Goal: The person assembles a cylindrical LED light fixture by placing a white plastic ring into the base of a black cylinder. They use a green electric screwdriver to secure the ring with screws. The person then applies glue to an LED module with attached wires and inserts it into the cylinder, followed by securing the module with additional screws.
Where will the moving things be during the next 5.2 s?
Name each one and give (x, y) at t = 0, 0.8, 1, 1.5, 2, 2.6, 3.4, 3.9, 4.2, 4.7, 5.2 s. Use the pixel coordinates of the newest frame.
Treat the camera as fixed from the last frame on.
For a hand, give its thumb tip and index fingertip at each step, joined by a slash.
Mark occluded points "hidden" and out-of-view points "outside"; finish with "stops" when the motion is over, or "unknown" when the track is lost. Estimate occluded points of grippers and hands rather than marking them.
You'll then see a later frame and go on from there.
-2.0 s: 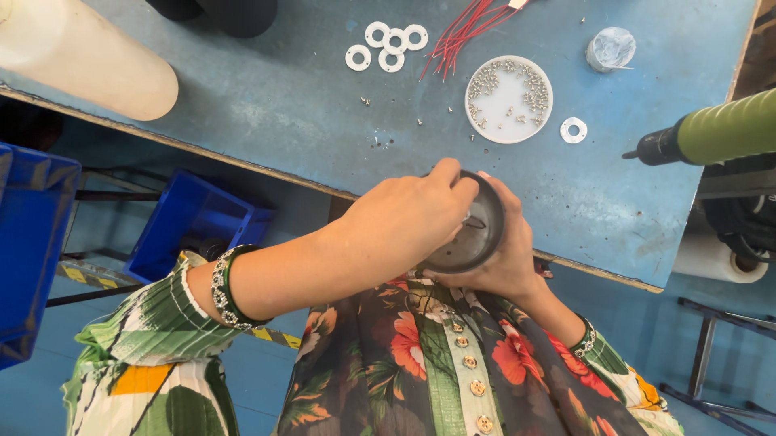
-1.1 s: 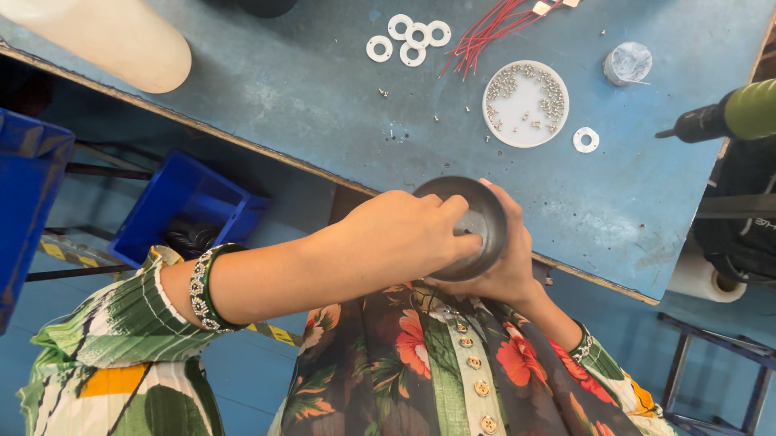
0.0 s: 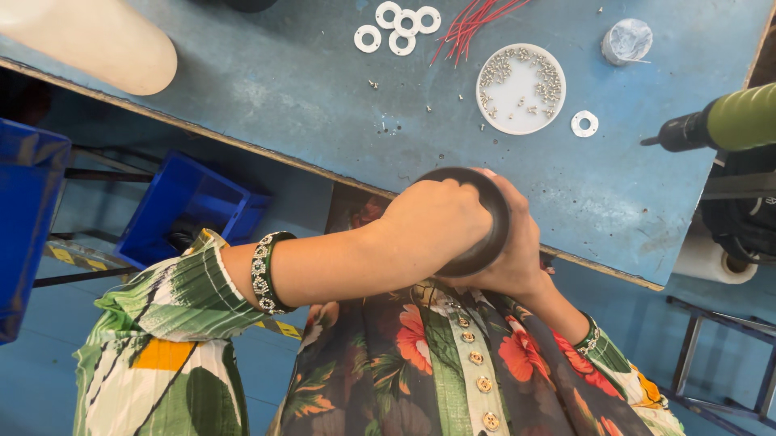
black cylindrical housing: (458, 222) (462, 217) (455, 220) (465, 219) (458, 222) (458, 223) (467, 221) (465, 221) (464, 220) (475, 221) (468, 220)
left hand: (443, 244)/(451, 229) (441, 235)/(454, 211) (444, 249)/(454, 231) (431, 228)/(449, 201) (446, 229)/(462, 207) (433, 236)/(443, 220) (442, 235)/(462, 206) (445, 246)/(469, 210) (454, 238)/(468, 213) (454, 241)/(479, 203) (438, 239)/(452, 222)
right hand: (430, 271)/(493, 175) (435, 264)/(498, 171) (429, 267)/(491, 175) (432, 265)/(501, 173) (428, 269)/(493, 177) (427, 270)/(492, 180) (429, 266)/(509, 181) (427, 266)/(506, 181) (431, 265)/(508, 181) (432, 264)/(519, 185) (427, 261)/(514, 184)

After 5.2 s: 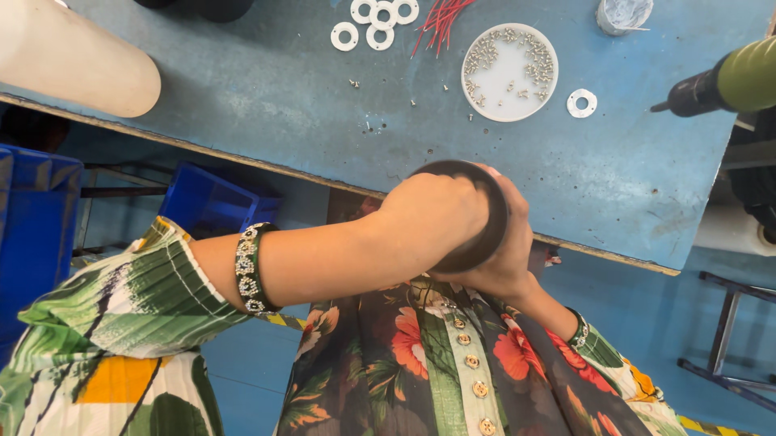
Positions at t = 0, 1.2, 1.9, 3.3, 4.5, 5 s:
left hand: (430, 237)/(444, 219) (440, 230)/(457, 204) (451, 238)/(468, 212) (453, 234)/(460, 215) (441, 242)/(453, 220) (445, 244)/(467, 205)

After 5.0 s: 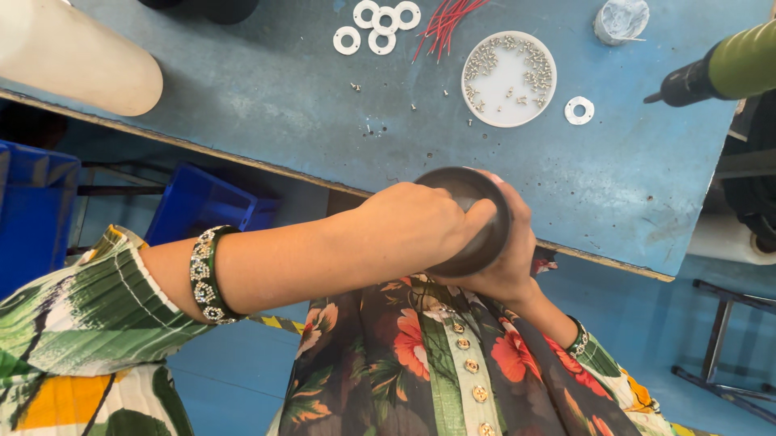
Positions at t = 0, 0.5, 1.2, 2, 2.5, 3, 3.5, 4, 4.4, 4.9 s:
black cylindrical housing: (458, 222) (470, 222) (489, 215) (500, 208) stops
LED module with yellow chip: hidden (457, 218) (472, 212) (478, 208) stops
white plastic ring: (347, 40) (347, 40) (347, 40) (347, 45) (485, 149) hidden hidden hidden hidden hidden
left hand: (444, 246)/(467, 208) (458, 211)/(440, 173) (429, 163)/(421, 153) (348, 64)/(354, 27) (459, 170)/(483, 138) (474, 228)/(491, 219) (464, 217)/(477, 206) (462, 219)/(470, 211) (467, 219)/(469, 214) (458, 215)/(475, 204)
right hand: (420, 264)/(498, 182) (431, 257)/(516, 183) (451, 245)/(521, 179) (568, 206)/(608, 174) (548, 204)/(591, 178) (546, 205)/(589, 179) (548, 202)/(591, 177) (543, 203)/(586, 179) stops

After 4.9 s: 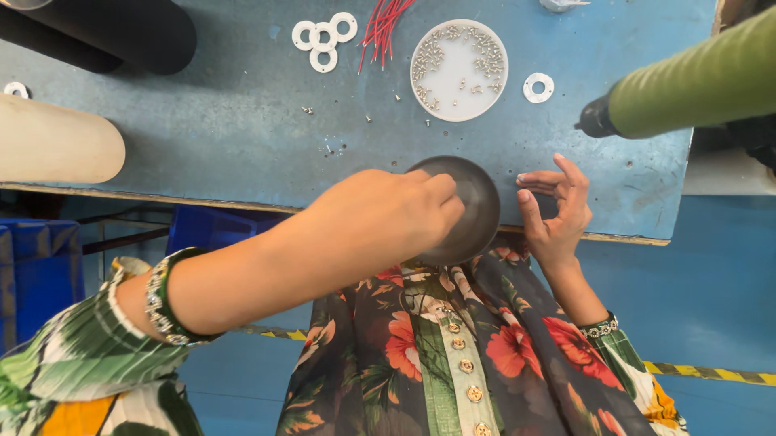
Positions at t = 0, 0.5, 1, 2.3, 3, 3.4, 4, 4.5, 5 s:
left hand: (415, 228)/(429, 213) (435, 218)/(443, 207) (440, 216)/(447, 208) (415, 287)/(424, 231) (410, 279)/(414, 234) (405, 250)/(410, 232) (405, 254)/(418, 225) (401, 238)/(402, 233) (400, 243)/(401, 241)
right hand: (522, 187)/(558, 156) (519, 185)/(553, 156) (521, 187)/(554, 158) (520, 190)/(552, 161) (519, 190)/(550, 160) (519, 190)/(549, 162) (523, 190)/(545, 166) stops

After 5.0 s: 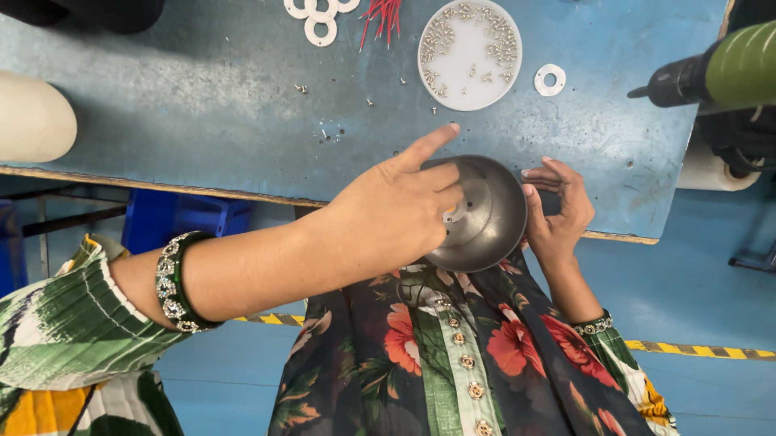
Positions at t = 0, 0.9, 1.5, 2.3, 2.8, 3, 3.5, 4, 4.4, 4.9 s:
black cylindrical housing: (470, 213) (470, 213) (470, 213) (470, 213) (470, 213) (470, 213) (464, 199) (471, 201) (472, 199) (478, 196)
green electric screwdriver: (721, 70) (721, 70) outside (689, 138) (679, 137) (681, 138) (675, 196) (647, 201) (637, 192) (614, 163)
small silver screw: hidden hidden hidden (479, 135) (482, 134) (485, 135) (475, 174) hidden hidden hidden
left hand: (408, 231)/(408, 229) (433, 66)/(434, 71) (476, 61)/(473, 52) (449, 143)/(440, 70) (448, 140)/(453, 76) (449, 144)/(458, 77) (435, 245)/(430, 124) (449, 296)/(441, 218) (436, 278)/(427, 226) (431, 239)/(431, 222)
right hand: (525, 181)/(547, 159) (579, 172)/(600, 141) outside outside outside outside outside/(764, 158) outside/(696, 143) outside/(673, 131) outside/(637, 99)

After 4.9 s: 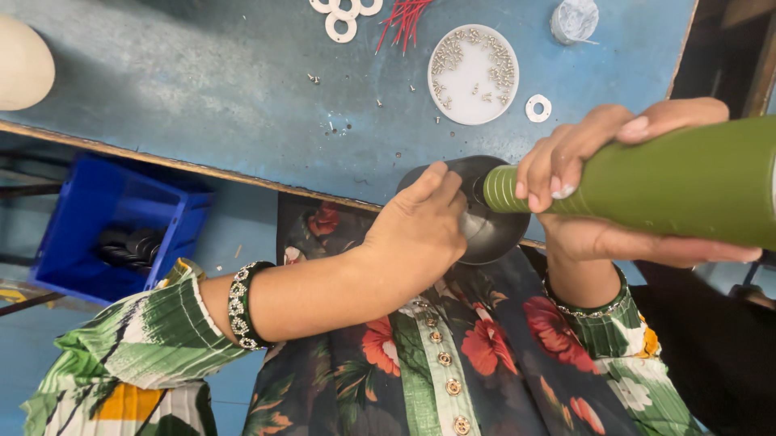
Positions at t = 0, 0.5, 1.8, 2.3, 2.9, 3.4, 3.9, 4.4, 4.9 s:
green electric screwdriver: (630, 184) (658, 184) (709, 256) (670, 176) (656, 173) (655, 182) (644, 263) (639, 269) (611, 259)
small silver screw: hidden hidden hidden (482, 141) (477, 149) (483, 158) (464, 217) (451, 217) (437, 220)
left hand: (431, 246)/(431, 230) (433, 243)/(434, 228) (455, 72)/(455, 65) (470, 138)/(480, 130) (464, 147)/(477, 139) (472, 162)/(494, 117) (451, 280)/(475, 144) (451, 271)/(473, 149) (452, 273)/(475, 154)
right hand: (771, 276)/(643, 135) outside/(716, 147) (774, 302)/outside outside outside/(767, 212) outside/(760, 206) outside/(701, 248) outside/(678, 244) (586, 296)/(608, 234)

